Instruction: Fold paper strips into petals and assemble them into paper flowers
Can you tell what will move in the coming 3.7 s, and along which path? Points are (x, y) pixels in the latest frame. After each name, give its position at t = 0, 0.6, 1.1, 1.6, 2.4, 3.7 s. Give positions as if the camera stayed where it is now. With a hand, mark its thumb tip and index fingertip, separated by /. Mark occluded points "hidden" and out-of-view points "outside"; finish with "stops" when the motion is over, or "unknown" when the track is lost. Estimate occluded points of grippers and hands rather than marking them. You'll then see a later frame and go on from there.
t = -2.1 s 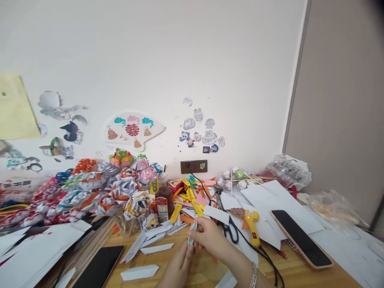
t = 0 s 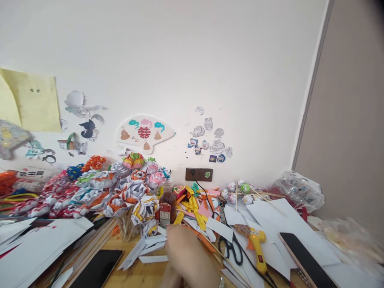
bundle of folded white and green paper strips: hidden (174, 244) (175, 249) stops
small white paper rectangle: (220, 229) (220, 229) (220, 229) (224, 222) (222, 216) (222, 216)

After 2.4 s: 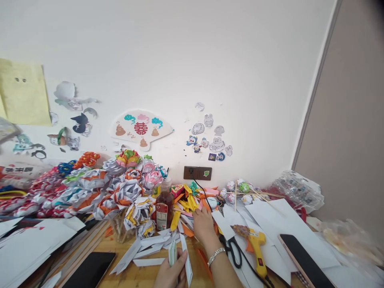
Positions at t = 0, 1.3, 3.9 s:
bundle of folded white and green paper strips: (174, 254) (172, 254) (161, 251)
green folded paper strip: hidden (192, 222) (175, 248)
left hand: (184, 249)/(182, 264) (181, 245)/(184, 263) (172, 240)/(177, 262)
right hand: (190, 222)/(193, 218) (204, 218)/(202, 223) (182, 242)/(179, 241)

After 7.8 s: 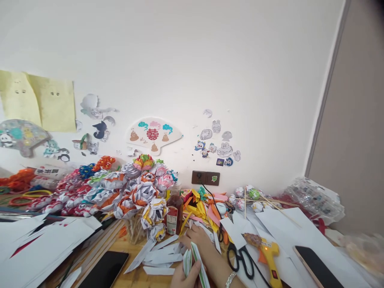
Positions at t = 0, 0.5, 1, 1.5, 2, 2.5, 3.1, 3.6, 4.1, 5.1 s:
bundle of folded white and green paper strips: hidden hidden (174, 248) (173, 247) (174, 247) (176, 247) (187, 257) stops
green folded paper strip: hidden hidden (185, 248) (186, 250) (187, 251) (189, 253) (194, 263) (195, 264) (197, 257) (200, 244)
white folded paper strip: hidden (184, 236) (193, 227) (183, 244) (189, 253) (191, 256) (198, 267) (198, 268) (196, 264) (197, 243)
right hand: (185, 243)/(179, 245) (187, 234)/(185, 235) (194, 228)/(188, 230) (187, 244)/(178, 244) (185, 242)/(177, 232) (181, 240)/(176, 230) (187, 242)/(193, 250) (185, 231)/(194, 244) (185, 228)/(193, 239) (196, 218)/(202, 228)

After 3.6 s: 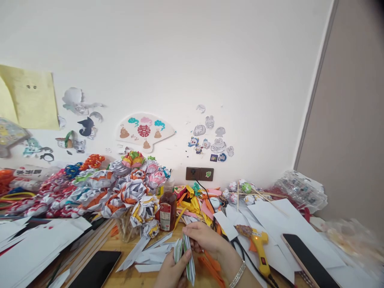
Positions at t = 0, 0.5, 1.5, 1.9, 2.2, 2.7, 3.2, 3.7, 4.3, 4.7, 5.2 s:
bundle of folded white and green paper strips: (182, 253) (182, 252) (183, 250) (179, 251) (177, 249) (175, 247) (175, 247) (172, 246) (173, 246) (167, 243) (160, 239)
green folded paper strip: (188, 258) (190, 251) (193, 239) (190, 238) (189, 242) (190, 239) (190, 241) (189, 235) (190, 234) (181, 224) (171, 217)
white folded paper strip: (191, 262) (189, 258) (190, 238) (188, 237) (188, 241) (189, 239) (190, 239) (190, 232) (192, 232) (208, 200) hidden
right hand: (178, 228)/(187, 239) (178, 224)/(186, 235) (189, 214)/(195, 223) (185, 217)/(194, 223) (185, 220)/(193, 224) (188, 219)/(189, 218) (190, 216)/(192, 220) (193, 211)/(194, 215) (193, 216)/(192, 216) (216, 202)/(211, 196) (188, 253)/(182, 251)

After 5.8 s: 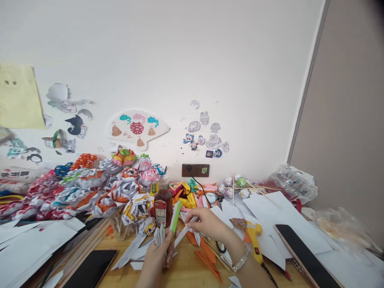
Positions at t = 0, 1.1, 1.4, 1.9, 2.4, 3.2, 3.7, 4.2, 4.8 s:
bundle of folded white and green paper strips: (160, 238) (169, 240) (165, 239) (166, 239) (165, 240) (162, 240) (165, 241) (173, 245) (176, 255)
green folded paper strip: (176, 218) (180, 228) (181, 231) (180, 228) hidden hidden hidden hidden hidden
white folded paper strip: (182, 235) (186, 232) (182, 229) (179, 228) (181, 225) (183, 224) (185, 223) (179, 242) hidden
left hand: (173, 229)/(174, 244) (182, 235)/(182, 250) (179, 233)/(177, 245) (177, 232)/(181, 244) (179, 233)/(178, 246) (178, 234)/(177, 246) (181, 234)/(181, 243) (178, 232)/(181, 250) (181, 236)/(187, 256)
right hand: (189, 225)/(186, 224) (188, 223)/(186, 216) (182, 222)/(182, 216) (179, 222)/(180, 221) (179, 213)/(182, 220) (187, 206)/(187, 212) (185, 206)/(189, 213) (177, 227)/(178, 231) (172, 232)/(178, 238)

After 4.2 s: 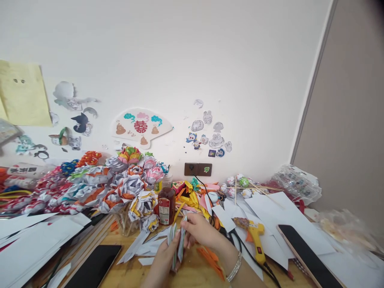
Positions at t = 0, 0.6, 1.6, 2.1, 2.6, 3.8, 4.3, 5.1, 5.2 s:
bundle of folded white and green paper strips: (176, 242) (179, 252) (181, 249) (182, 246) (179, 250) (179, 253) (176, 252) (184, 240) (184, 239)
left hand: (181, 230)/(184, 247) (184, 234)/(190, 254) (187, 236)/(190, 248) (180, 231)/(189, 245) unknown
right hand: (180, 225)/(181, 228) (175, 230)/(181, 235) (178, 222)/(184, 229) (181, 219)/(184, 221) (173, 230)/(176, 232) (179, 231)/(173, 224) (175, 236)/(169, 226) (181, 231)/(178, 226) (182, 231)/(180, 227)

